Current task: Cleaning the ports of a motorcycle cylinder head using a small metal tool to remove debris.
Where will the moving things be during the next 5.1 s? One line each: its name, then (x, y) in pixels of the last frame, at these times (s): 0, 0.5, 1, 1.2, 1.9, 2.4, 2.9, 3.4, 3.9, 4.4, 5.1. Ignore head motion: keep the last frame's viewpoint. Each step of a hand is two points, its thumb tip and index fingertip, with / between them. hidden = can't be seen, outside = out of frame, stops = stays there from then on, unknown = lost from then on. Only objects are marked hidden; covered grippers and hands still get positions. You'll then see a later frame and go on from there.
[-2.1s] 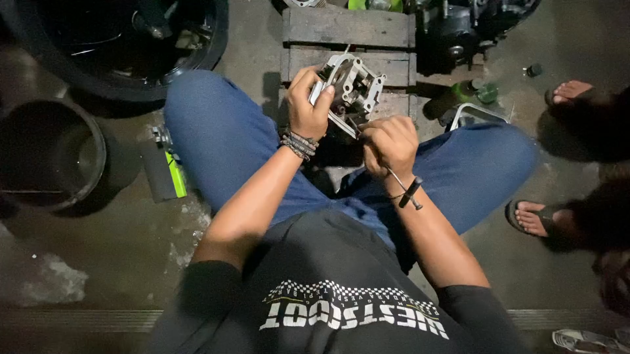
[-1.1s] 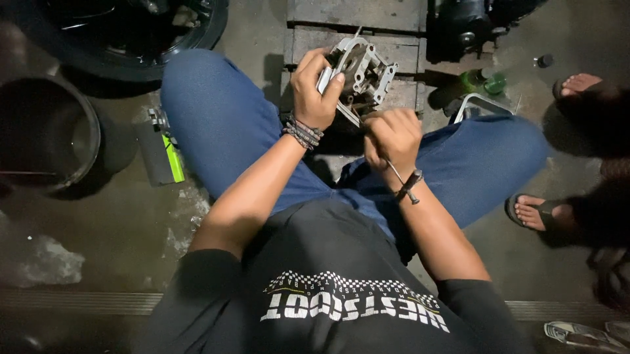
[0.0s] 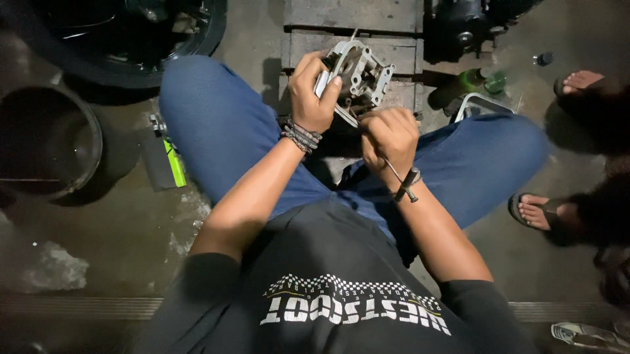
thin metal T-handle tool: (388, 162) (394, 163) (394, 164) (396, 164) (393, 163) (396, 161) (399, 156) (379, 167) (388, 164) (388, 167) (381, 168)
left hand: (339, 79)/(327, 78) (340, 82)/(328, 79) (340, 78)/(329, 79) (339, 80)/(329, 77) (342, 84)/(332, 80) (342, 82)/(331, 80) (344, 89)/(331, 85) (345, 91)/(334, 84) (342, 86)/(330, 82) stops
right hand: (363, 130)/(365, 127) (365, 135)/(366, 130) (363, 132)/(367, 130) (363, 134)/(367, 128) (369, 130)/(367, 125) (369, 130)/(366, 124) (376, 129)/(373, 130) (364, 130)/(366, 129) (367, 128)/(366, 126) (367, 126)/(362, 134) (362, 123)/(361, 129)

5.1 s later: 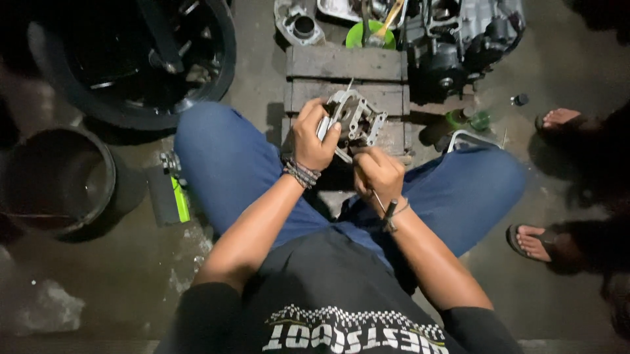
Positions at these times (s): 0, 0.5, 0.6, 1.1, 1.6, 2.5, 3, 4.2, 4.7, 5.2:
left hand: (340, 124)/(327, 127) (340, 124)/(328, 127) (342, 127)/(329, 126) (342, 122)/(330, 128) (344, 118)/(329, 129) (344, 117)/(333, 128) (324, 111)/(329, 127) (317, 114)/(319, 123) (328, 118)/(329, 134) (326, 126)/(329, 135)

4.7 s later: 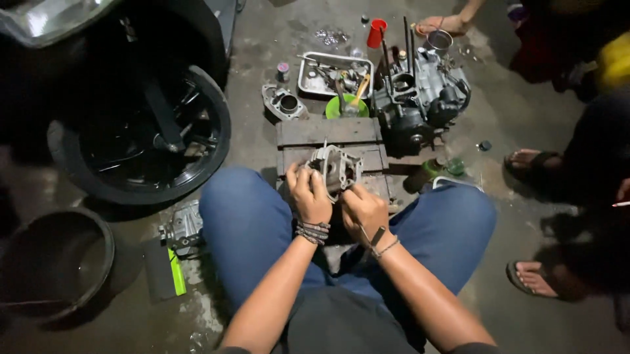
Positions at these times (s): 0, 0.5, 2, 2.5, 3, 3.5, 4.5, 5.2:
thin metal T-handle tool: (362, 230) (355, 235) (358, 223) (361, 227) (367, 230) (397, 209) (361, 220) (374, 204)
left hand: (313, 170)/(316, 184) (312, 178)/(316, 186) (321, 168)/(321, 176) (315, 169)/(317, 181) (309, 168)/(316, 179) (294, 166)/(303, 177) (312, 169)/(307, 178) (324, 176)/(315, 182)
right hand: (348, 197)/(346, 205) (344, 201)/(347, 211) (348, 187)/(348, 196) (346, 195)/(349, 202) (349, 197)/(350, 207) (370, 187)/(361, 197) (336, 193)/(335, 187) (345, 176)/(351, 176)

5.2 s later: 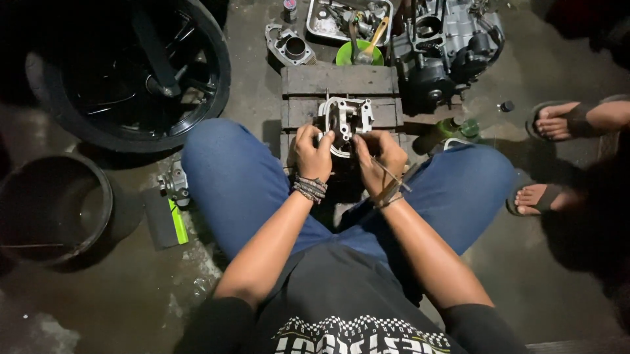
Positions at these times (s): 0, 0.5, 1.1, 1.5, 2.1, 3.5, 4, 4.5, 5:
silver motorcycle cylinder head: (346, 124) (343, 126) (342, 127) (341, 125) (342, 124) (347, 148) (347, 139) stops
thin metal T-handle tool: (385, 168) (387, 181) (373, 182) (365, 182) (369, 177) (377, 190) (370, 189) stops
left hand: (332, 134)/(322, 141) (325, 128)/(317, 143) (321, 129)/(315, 139) (321, 126)/(315, 135) (327, 133)/(319, 141) (338, 120)/(328, 116) (327, 121)/(325, 116) stops
right hand: (356, 135)/(362, 136) (359, 158)/(363, 153) (354, 158)/(357, 156) (350, 157)/(355, 154) (351, 151)/(352, 149) (368, 157)/(375, 163) (351, 171)/(361, 171) (359, 168)/(364, 172) (350, 166)/(356, 164)

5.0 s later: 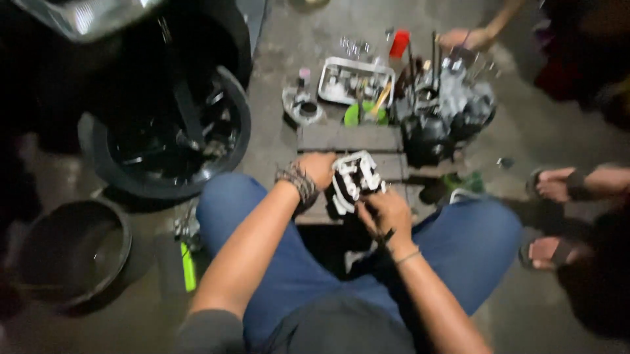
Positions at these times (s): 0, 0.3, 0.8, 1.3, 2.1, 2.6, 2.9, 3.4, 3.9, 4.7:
silver motorcycle cylinder head: (355, 180) (353, 178) (356, 175) (358, 176) (348, 186) (346, 178) (346, 176) (349, 178) (345, 178) (340, 178)
thin metal T-handle tool: (377, 224) (378, 223) (420, 214) (417, 210) (423, 152) (419, 149) (423, 156) (425, 171) (407, 178) (393, 189)
left hand: (335, 168)/(334, 161) (327, 162)/(328, 149) (338, 140)/(343, 135) (369, 178)/(376, 170) (323, 137)/(325, 132) (328, 172)/(321, 158) (328, 172)/(320, 156) (333, 167)/(324, 157) (338, 167)/(336, 161) (339, 167)/(334, 164)
right hand: (358, 206)/(364, 204) (359, 202)/(364, 202) (396, 194)/(395, 204) (392, 189)/(388, 199) (413, 142)/(407, 148) (404, 131)/(390, 134) (395, 153)/(395, 144) (396, 156)/(382, 146) (373, 168)/(363, 160) (364, 177)/(356, 171)

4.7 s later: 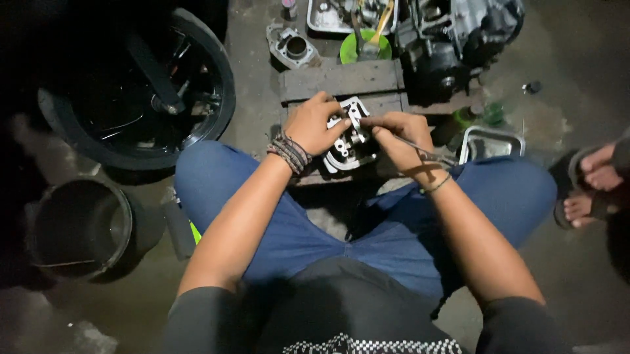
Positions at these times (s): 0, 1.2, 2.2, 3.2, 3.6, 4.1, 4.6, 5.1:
thin metal T-handle tool: (409, 144) (407, 144) (403, 162) (394, 165) (395, 168) stops
right hand: (376, 132)/(365, 126) (376, 131)/(364, 124) (374, 137)/(361, 129) (370, 139)/(359, 133) (370, 144)/(359, 139) (368, 142)/(359, 135) (371, 141)/(362, 135) (373, 144)/(364, 141)

